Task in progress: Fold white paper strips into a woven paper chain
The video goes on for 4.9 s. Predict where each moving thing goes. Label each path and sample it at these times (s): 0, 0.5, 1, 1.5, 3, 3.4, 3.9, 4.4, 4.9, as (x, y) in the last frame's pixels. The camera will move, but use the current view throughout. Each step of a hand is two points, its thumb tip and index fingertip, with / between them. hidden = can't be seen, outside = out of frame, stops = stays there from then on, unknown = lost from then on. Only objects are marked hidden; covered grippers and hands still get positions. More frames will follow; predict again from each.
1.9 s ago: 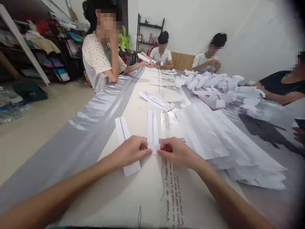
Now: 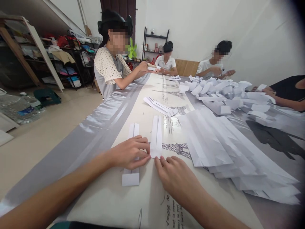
folded white paper strip: (157, 137) (158, 136) (159, 136) (160, 136) (146, 141) stops
left hand: (150, 158)/(147, 164) (148, 157)/(156, 158) (149, 154)/(149, 156) (148, 147)/(144, 148) (142, 137)/(143, 130) stops
right hand: (167, 170)/(158, 164) (166, 165)/(161, 170) (159, 155)/(160, 157) (158, 155)/(152, 150) (146, 171)/(143, 177) (148, 172)/(142, 177) (149, 176)/(143, 179) stops

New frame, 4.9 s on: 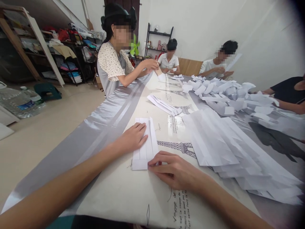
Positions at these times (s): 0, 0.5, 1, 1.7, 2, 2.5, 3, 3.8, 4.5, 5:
folded white paper strip: (152, 139) (152, 139) (152, 139) (153, 139) (156, 136) (163, 128) (161, 129) (158, 129) (154, 138) (160, 129)
left hand: (148, 135)/(149, 127) (148, 135)/(149, 128) (148, 135)/(148, 128) (147, 135)/(148, 129) (148, 131)/(150, 126) (160, 149)/(162, 150) (158, 152)/(162, 155) (157, 146)/(156, 149) (153, 140)/(150, 143) (140, 125)/(141, 127)
right hand: (158, 171)/(151, 178) (157, 172)/(147, 172) (155, 172)/(146, 176) (155, 167)/(151, 169) (159, 158)/(155, 161) (168, 150)/(164, 150) (169, 152)/(163, 153) (170, 148)/(166, 151) (170, 146)/(166, 149) (181, 135)/(179, 136)

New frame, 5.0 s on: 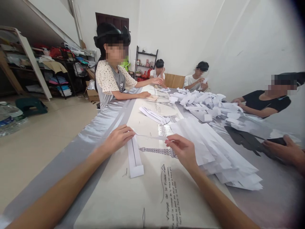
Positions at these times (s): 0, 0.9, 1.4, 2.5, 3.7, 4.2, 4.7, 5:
folded white paper strip: (150, 136) (144, 127) (148, 121) stops
long creased white paper sheet: hidden (188, 140) (191, 138) (167, 141) (154, 154) (153, 155) (152, 158) (152, 161)
left hand: (133, 135)/(134, 137) (127, 124)/(129, 128) (140, 119)/(140, 117) (143, 136)/(143, 141) (150, 147)/(144, 155) (150, 150)/(143, 160) (151, 144)/(152, 160) (153, 146)/(150, 160)
right hand: (168, 141)/(167, 142) (191, 142)/(191, 130) (199, 139)/(196, 134) (170, 137)/(171, 136) (158, 146)/(153, 147) (161, 143)/(154, 141) (155, 149)/(151, 150) (154, 151)/(149, 151)

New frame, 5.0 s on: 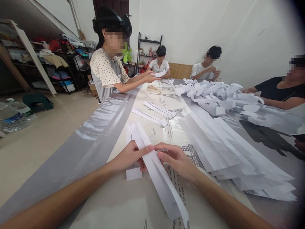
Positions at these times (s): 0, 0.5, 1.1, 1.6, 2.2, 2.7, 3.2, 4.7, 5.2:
long creased white paper sheet: (154, 164) (155, 152) (155, 164) (158, 162) (154, 157) (149, 142) (152, 151) (151, 151) (149, 149)
left hand: (156, 147)/(152, 162) (150, 141)/(149, 151) (139, 137)/(135, 141) (139, 132)/(129, 144) (136, 133)/(127, 140) (128, 123)/(129, 129) (130, 125)/(128, 131) (140, 144)/(134, 134) (143, 147)/(135, 134)
right hand: (157, 152)/(151, 153) (157, 151)/(156, 152) (156, 162)/(162, 170) (158, 153)/(161, 161) (158, 154)/(155, 151) (162, 153)/(157, 156) (161, 151)/(166, 161) (166, 152)/(166, 157) (162, 160)/(154, 162)

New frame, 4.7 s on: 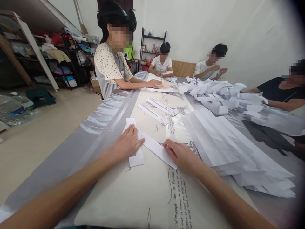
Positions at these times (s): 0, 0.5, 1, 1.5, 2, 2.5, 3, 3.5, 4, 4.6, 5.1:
long creased white paper sheet: (153, 146) (152, 144) (151, 143) (152, 143) (151, 155) (150, 153) (151, 140) (153, 140) (154, 139) (154, 142) (165, 126)
left hand: (143, 140)/(136, 130) (146, 142)/(138, 129) (130, 128)/(131, 125) (148, 147)/(151, 148) (151, 146)/(150, 153) (150, 144)/(145, 149) (136, 133)/(133, 137) (133, 131)/(129, 135) (129, 122)/(124, 129) (139, 137)/(136, 141) (148, 135)/(148, 137)
right hand: (169, 147)/(169, 152) (164, 155)/(157, 156) (164, 153)/(156, 152) (161, 152)/(158, 156) (161, 149)/(168, 160) (164, 145)/(173, 155) (174, 136)/(180, 146) (173, 138)/(173, 146) (173, 140)/(173, 148) (170, 141)/(168, 144) (174, 144)/(170, 131)

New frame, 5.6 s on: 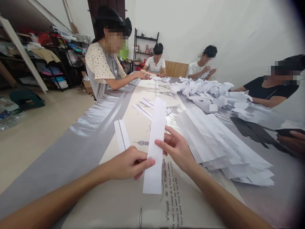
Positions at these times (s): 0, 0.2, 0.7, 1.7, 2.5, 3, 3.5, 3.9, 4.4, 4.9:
long creased white paper sheet: (156, 144) (155, 147) (151, 164) (154, 154) (153, 153) (154, 157) (155, 155) (155, 153) (151, 156) (146, 149)
left hand: (154, 161)/(137, 177) (154, 163)/(134, 181) (135, 126)/(130, 139) (130, 125)/(122, 138) (131, 129)/(121, 136) (129, 134)/(127, 131) (137, 138)/(135, 137) (139, 144)/(142, 142) (142, 145)/(144, 135) (138, 140)/(140, 131)
right hand: (156, 140)/(155, 129) (156, 144)/(160, 122) (149, 160)/(141, 139) (154, 151)/(148, 134) (155, 151)/(148, 147) (154, 153)/(147, 147) (154, 151)/(146, 145) (154, 151)/(149, 143) (146, 159)/(141, 144) (141, 144)/(135, 140)

